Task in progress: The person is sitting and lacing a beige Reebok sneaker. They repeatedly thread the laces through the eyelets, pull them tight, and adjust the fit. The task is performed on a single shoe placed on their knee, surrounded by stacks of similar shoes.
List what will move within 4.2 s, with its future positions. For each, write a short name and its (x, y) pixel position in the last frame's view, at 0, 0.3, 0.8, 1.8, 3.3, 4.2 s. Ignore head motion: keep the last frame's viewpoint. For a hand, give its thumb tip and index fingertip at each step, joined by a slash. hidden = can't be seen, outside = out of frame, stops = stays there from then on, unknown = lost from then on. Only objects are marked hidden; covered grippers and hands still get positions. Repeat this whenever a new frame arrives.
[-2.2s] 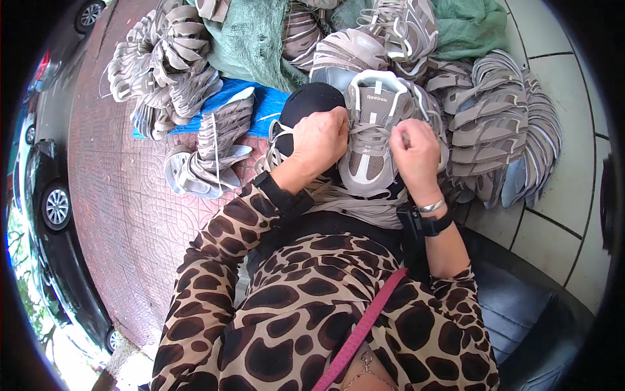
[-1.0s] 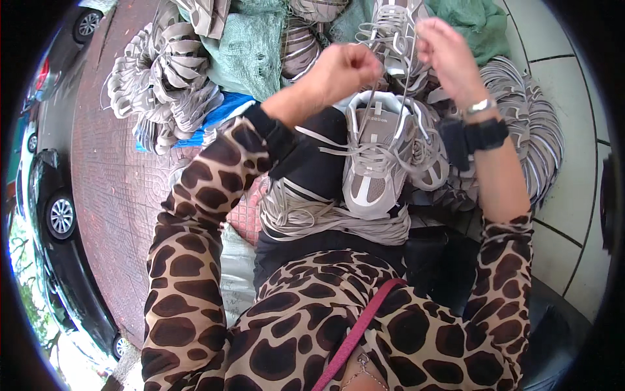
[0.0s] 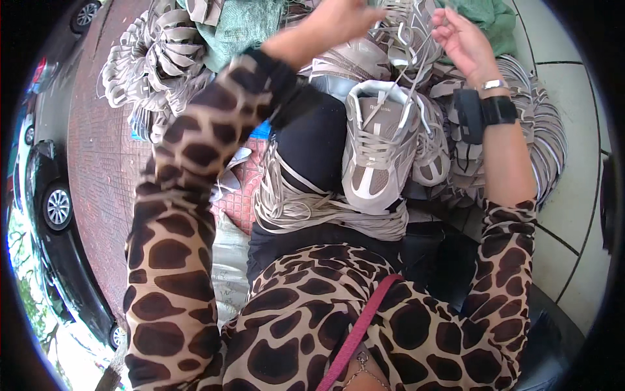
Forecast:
beige Reebok sneaker: (378, 147) (378, 147) (376, 147) (378, 150) (376, 150) (377, 160)
beige shoelace: (377, 140) (378, 141) (376, 141) (380, 144) (379, 139) (375, 155)
left hand: (387, 21)/(385, 23) (358, 138)/(358, 132) (359, 138)/(358, 134) (364, 141)/(376, 133) (376, 90)/(377, 89) (400, 51)/(392, 70)
right hand: (445, 6)/(431, 8) (448, 16)/(437, 22) (454, 23)/(437, 26) (456, 14)/(442, 21) outside/(412, 0) (470, 70)/(457, 73)

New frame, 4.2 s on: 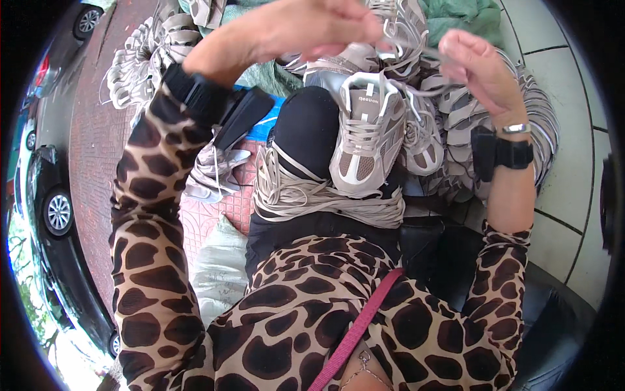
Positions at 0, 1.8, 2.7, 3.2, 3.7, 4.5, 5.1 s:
left hand: (376, 34)/(372, 52) (373, 111)/(364, 117) (350, 121)/(347, 117) (351, 124)/(350, 124) (352, 125)/(352, 117) (350, 114)/(353, 105) (370, 92)/(398, 94)
right hand: (445, 48)/(434, 54) (386, 107)/(380, 107) (364, 141)/(367, 126) (380, 132)/(368, 125) (374, 140)/(367, 126) (370, 128)/(377, 121) (561, 273)/(562, 275)

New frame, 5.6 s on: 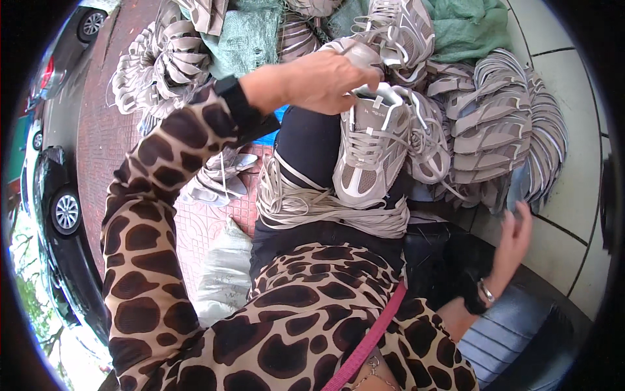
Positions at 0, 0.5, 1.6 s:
left hand: (354, 96)/(369, 88) (350, 133)/(349, 127) (360, 130)/(355, 132)
right hand: (512, 213)/(519, 202) (389, 127)/(389, 104) (394, 146)/(403, 137)

